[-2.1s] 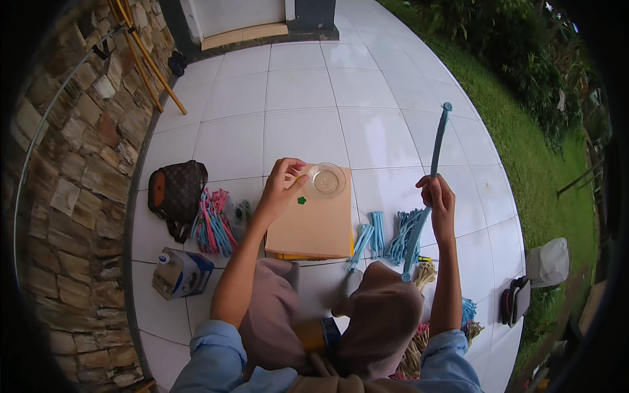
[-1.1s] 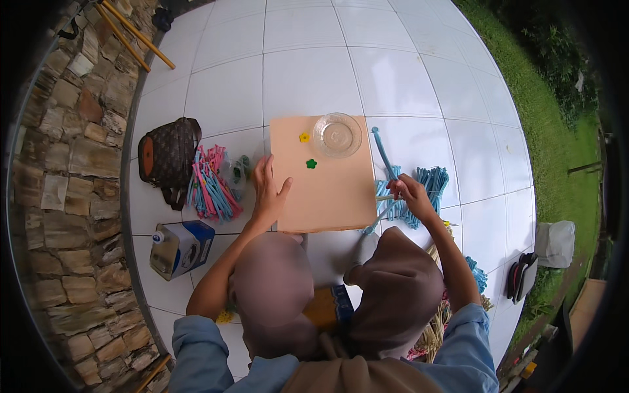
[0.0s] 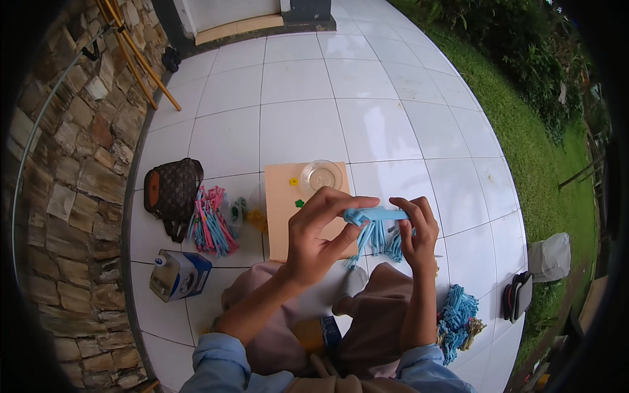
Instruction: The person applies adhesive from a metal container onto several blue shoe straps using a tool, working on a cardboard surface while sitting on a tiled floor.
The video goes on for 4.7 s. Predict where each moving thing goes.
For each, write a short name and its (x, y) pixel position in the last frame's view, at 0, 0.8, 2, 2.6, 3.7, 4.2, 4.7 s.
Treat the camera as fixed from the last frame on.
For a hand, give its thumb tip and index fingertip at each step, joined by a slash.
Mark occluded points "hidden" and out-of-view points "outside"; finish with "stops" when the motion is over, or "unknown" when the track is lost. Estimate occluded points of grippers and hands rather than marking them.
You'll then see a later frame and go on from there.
blue V-shaped sandal strap: (391, 214) (378, 233) (353, 205) (351, 201) (357, 205) (352, 200) (352, 201)
green flower ornament: (300, 203) (300, 203) (300, 203) (300, 203) (287, 180) stops
left hand: (363, 220)/(369, 200) (354, 224)/(352, 207) (331, 237)/(336, 220) (334, 234)/(330, 207) (287, 186)/(283, 179) (327, 223)/(331, 211) (336, 234)/(332, 208)
right hand: (396, 215)/(395, 200) (375, 237)/(386, 221) (362, 219)/(356, 206) (359, 215)/(352, 203) (365, 216)/(358, 203) (358, 213)/(351, 202) (354, 214)/(351, 201)

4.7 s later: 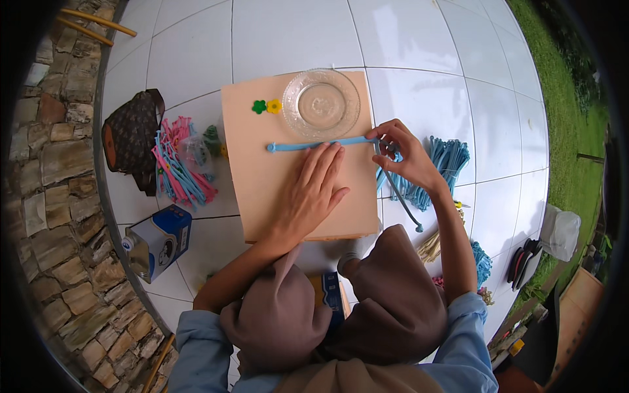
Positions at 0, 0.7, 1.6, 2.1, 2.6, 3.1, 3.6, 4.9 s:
left hand: (346, 190)/(341, 151) (359, 190)/(351, 144) (347, 178)/(339, 146) (343, 176)/(340, 149) (342, 175)/(341, 149) (341, 177)/(341, 148) (336, 178)/(338, 152) unknown
right hand: (376, 160)/(371, 138) (375, 165)/(378, 141) (380, 152)/(345, 113) (378, 143)/(341, 108) (386, 161)/(362, 140) (384, 158)/(356, 140) (386, 150)/(388, 134) unknown

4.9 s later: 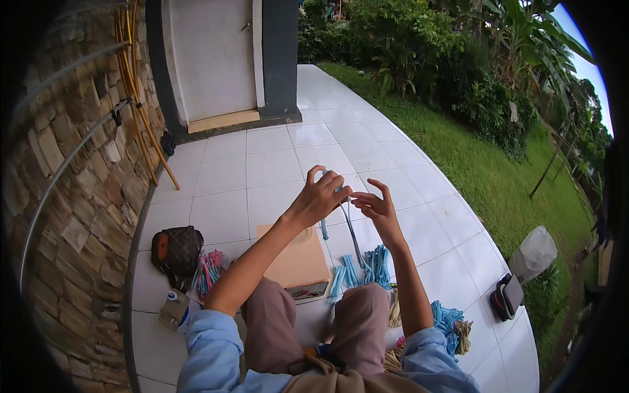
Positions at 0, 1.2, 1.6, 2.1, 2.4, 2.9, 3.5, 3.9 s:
blue V-shaped sandal strap: (343, 199) (334, 240) (340, 241) (353, 230) (339, 244) (326, 250) stops
left hand: (344, 200)/(348, 199) (311, 220)/(320, 220) (308, 240)/(306, 238) (325, 236)/(322, 234) (314, 248)/(310, 247) (302, 256)/(298, 257) stops
right hand: (362, 208)/(368, 180) (347, 225)/(336, 224) (339, 236)/(341, 220) (359, 234)/(366, 195) (344, 247)/(344, 216) (328, 250)/(329, 226) stops

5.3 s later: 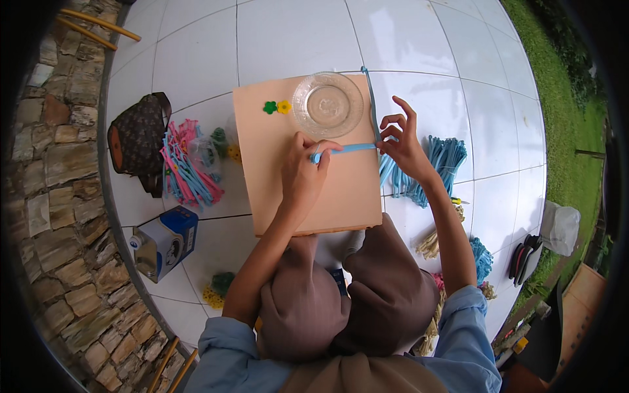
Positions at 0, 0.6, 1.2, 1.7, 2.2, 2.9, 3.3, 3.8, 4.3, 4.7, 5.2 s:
blue V-shaped sandal strap: (375, 145) (376, 146) (377, 146) (377, 146) (397, 161) (93, 310) (135, 210) (267, 191) (216, 243) hidden hidden
blue V-shaped sandal strap: (384, 169) (384, 169) (384, 169) (384, 169) (384, 169) (384, 169) (384, 169) (384, 169) (384, 169) (384, 169) (405, 165)
right hand: (379, 144)/(393, 100) (379, 144)/(393, 105) (388, 148)/(362, 147) (388, 145)/(365, 141) (402, 161)/(419, 140) (65, 246)/(149, 97) (202, 214)/(201, 209) (251, 212)/(248, 203) (427, 147)/(420, 130) (390, 197)/(397, 192) (406, 178)/(424, 163)

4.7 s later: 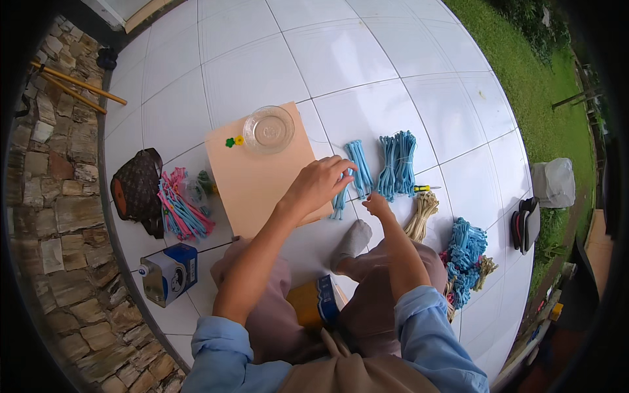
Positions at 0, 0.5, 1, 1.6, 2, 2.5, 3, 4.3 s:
blue V-shaped sandal strap: (341, 196) (357, 164) (435, 161) (442, 185) (453, 190) (415, 186) (413, 220) (415, 160)
left hand: (346, 180)/(350, 171) (341, 172)/(344, 165) (394, 149)/(393, 150) (281, 99)/(312, 125) (272, 132)/(309, 158) (388, 186)/(381, 162) (405, 229)/(391, 211) (393, 157)/(393, 137)
right hand: (359, 201)/(365, 195) (364, 178)/(377, 160) (425, 138)/(446, 124) (487, 153)/(473, 141) (481, 155)/(471, 150) (491, 143)/(477, 135) (487, 160)/(479, 157) (402, 138)/(423, 105)

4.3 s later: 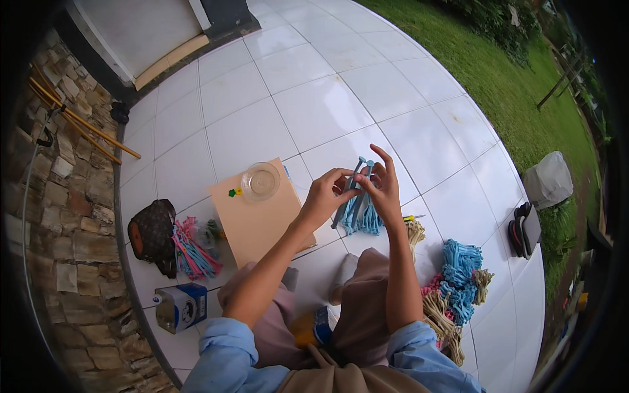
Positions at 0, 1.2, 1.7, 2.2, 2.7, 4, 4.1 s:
blue V-shaped sandal strap: (352, 187) (325, 177) (340, 179) (335, 180) (362, 208) (330, 202) (331, 202)
left hand: (355, 191)/(354, 176) (313, 190)/(309, 189) (311, 191)/(277, 152) (345, 185)/(342, 184) (362, 211)/(359, 203) (326, 201)/(337, 213) (328, 200)/(335, 209)
right hand: (356, 175)/(373, 146) (323, 179)/(330, 160) (342, 193)/(359, 148) (465, 160)/(465, 134) (405, 176)/(386, 150) (336, 182)/(329, 163) (336, 182)/(329, 165)

